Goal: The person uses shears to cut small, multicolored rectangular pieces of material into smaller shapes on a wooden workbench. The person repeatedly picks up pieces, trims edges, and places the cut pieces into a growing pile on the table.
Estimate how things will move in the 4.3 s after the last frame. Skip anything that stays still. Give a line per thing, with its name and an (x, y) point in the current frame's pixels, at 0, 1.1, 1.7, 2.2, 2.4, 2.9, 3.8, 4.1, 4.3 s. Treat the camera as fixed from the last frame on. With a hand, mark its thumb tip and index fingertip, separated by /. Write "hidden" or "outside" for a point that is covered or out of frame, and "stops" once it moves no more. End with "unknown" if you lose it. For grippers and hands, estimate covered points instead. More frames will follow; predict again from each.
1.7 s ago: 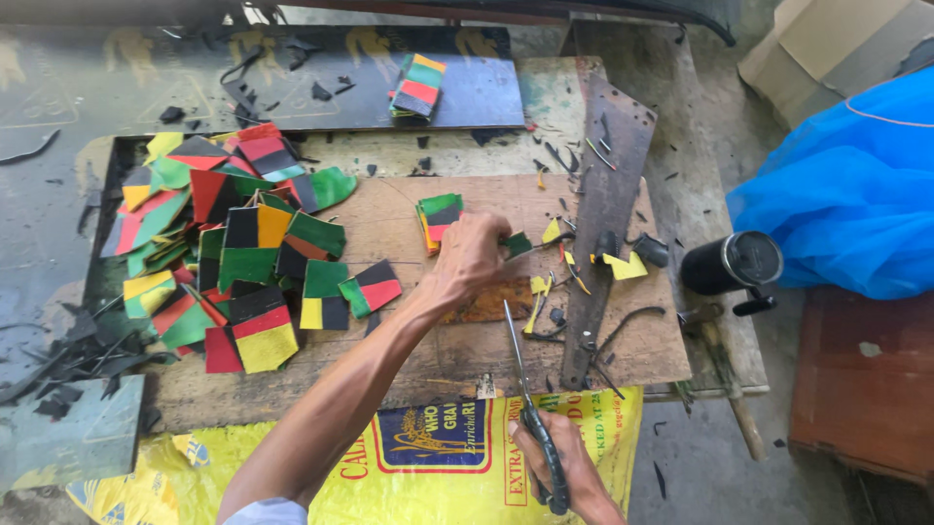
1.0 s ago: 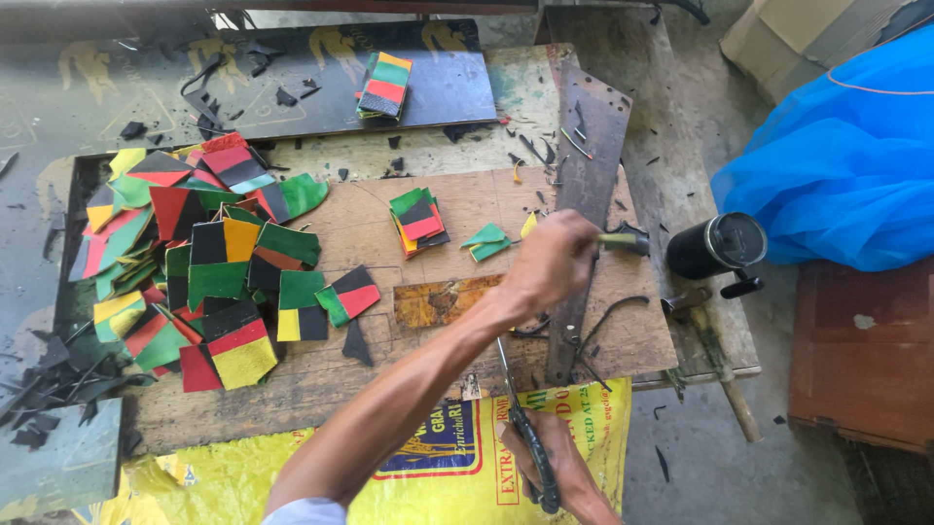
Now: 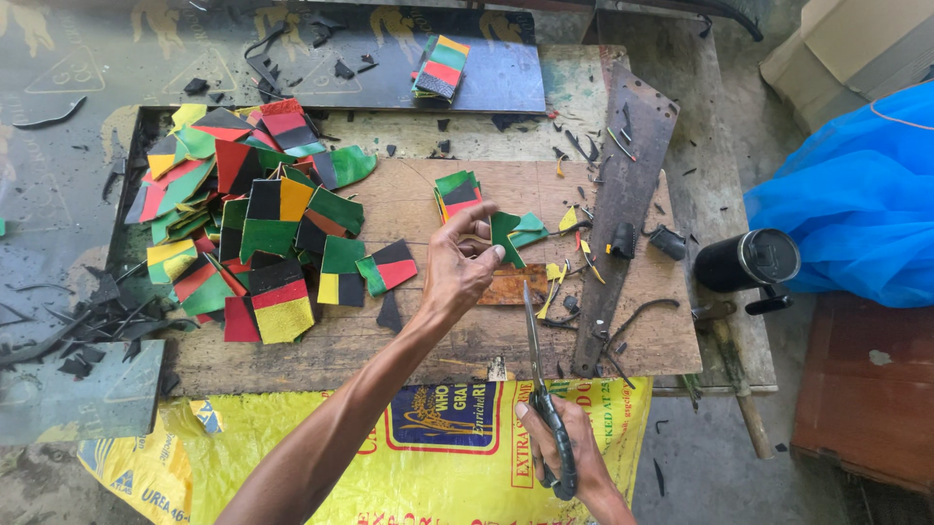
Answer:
black-handled metal shears: (540, 391) (589, 386) (602, 392) (586, 390) (586, 388) (590, 390) (562, 387) (530, 393) (531, 395)
green angular piece of material: (505, 236) (592, 306) (569, 248) (547, 228) (551, 231) (539, 194) (521, 200) stops
teal-green scrap of material: (530, 229) (530, 229) (530, 229) (530, 220) (531, 216) (531, 208) hidden hidden hidden
left hand: (501, 249)/(493, 203) (590, 307)/(570, 305) (568, 269)/(555, 256) (515, 236)/(525, 222) (515, 235)/(530, 220) (527, 205)/(524, 159) (474, 321)/(486, 289) (440, 304)/(453, 278) (389, 279)/(385, 234)
right hand: (520, 404)/(535, 430) (562, 392)/(562, 400) (576, 404)/(569, 426) (564, 399)/(564, 429) (565, 397)/(564, 427) (566, 401)/(567, 430) (536, 404)/(539, 425) (512, 411)/(521, 436) (512, 410)/(524, 438)

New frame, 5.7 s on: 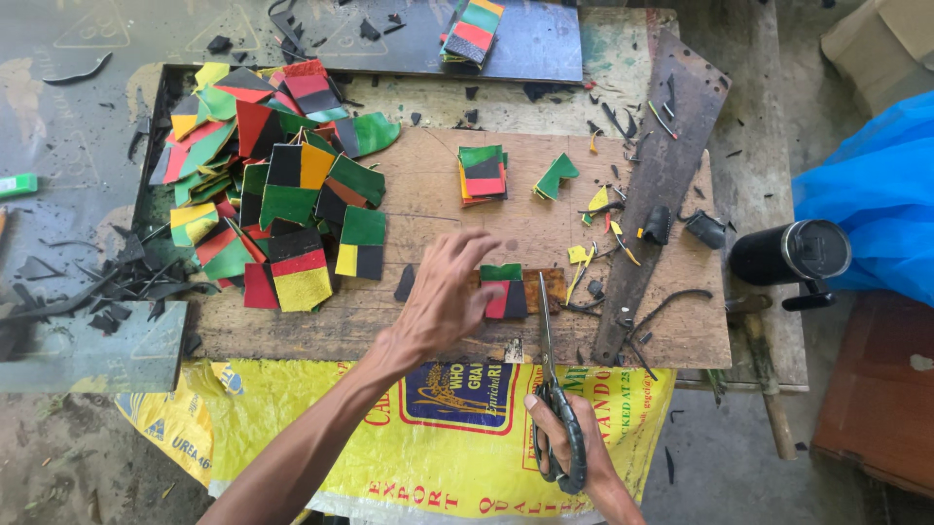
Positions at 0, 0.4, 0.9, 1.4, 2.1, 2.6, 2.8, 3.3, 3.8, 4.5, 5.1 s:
black-handled metal shears: (550, 385) (550, 384) (552, 380) (553, 384) (544, 397) (540, 393) (540, 393) (581, 370) (576, 369) (581, 371) (590, 372)
red, black and green patchwork piece: (504, 292) (503, 291) (505, 290) (505, 290) (501, 291) (500, 290) (501, 290) (507, 250) (566, 274) (575, 290) (592, 290)
left hand: (498, 297)/(500, 243) (495, 325)/(495, 258) (497, 324)/(493, 258) (497, 323)/(494, 260) (479, 296)/(482, 256) (485, 297)/(485, 260) (490, 299)/(495, 259) (506, 270)/(490, 243) (574, 291)/(573, 251) (586, 305)/(583, 264) (599, 304)/(601, 265)
right hand: (529, 396)/(542, 428) (531, 396)/(543, 429) (531, 395)/(544, 428) (532, 398)/(543, 427) (525, 407)/(542, 436) (523, 408)/(544, 438) (523, 407)/(545, 438) (547, 391)/(553, 408) (537, 386)/(546, 383) (552, 388)/(554, 392) (561, 380)/(565, 398)

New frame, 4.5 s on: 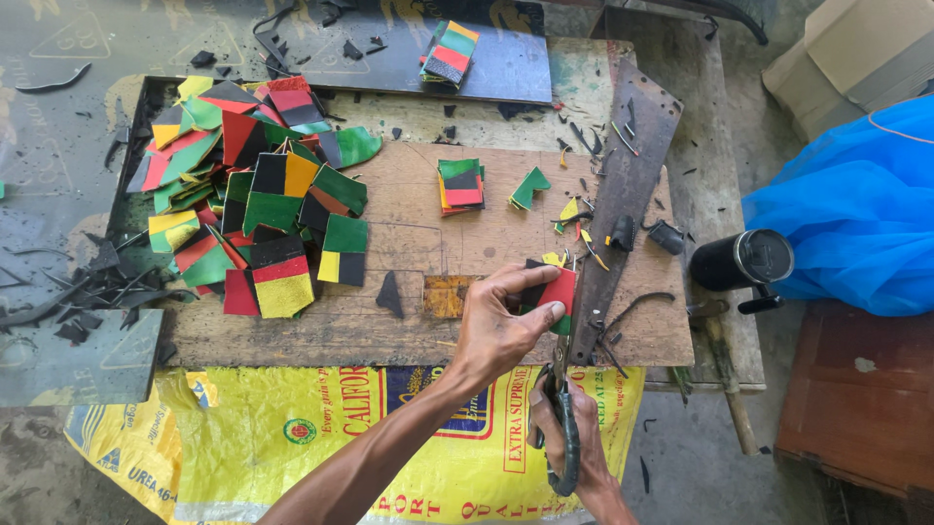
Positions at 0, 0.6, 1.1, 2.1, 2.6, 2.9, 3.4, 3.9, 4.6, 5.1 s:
black-handled metal shears: (559, 376) (567, 377) (564, 375) (559, 376) (561, 376) (556, 377) (553, 375) (539, 381) (530, 395) (528, 406)
red, black and green patchwork piece: (552, 296) (567, 296) (535, 277) (550, 305) (532, 268) (522, 263) (517, 262) (468, 294) (477, 300) (476, 302)
left hand: (562, 310)/(558, 272) (574, 309)/(574, 273) (548, 277)/(531, 227) (557, 307)/(557, 271) (519, 268)/(513, 252) (518, 268)/(503, 247) (520, 276)/(512, 240) (465, 299)/(470, 267) (471, 310)/(475, 276) (461, 310)/(463, 259)
right hand: (533, 394)/(535, 399) (541, 387)/(545, 404) (540, 387)/(547, 410) (538, 386)/(542, 416) (536, 385)/(540, 412) (532, 387)/(536, 408) (527, 388)/(536, 412) (518, 398)/(537, 428) (510, 412)/(535, 438) (506, 422)/(536, 448)

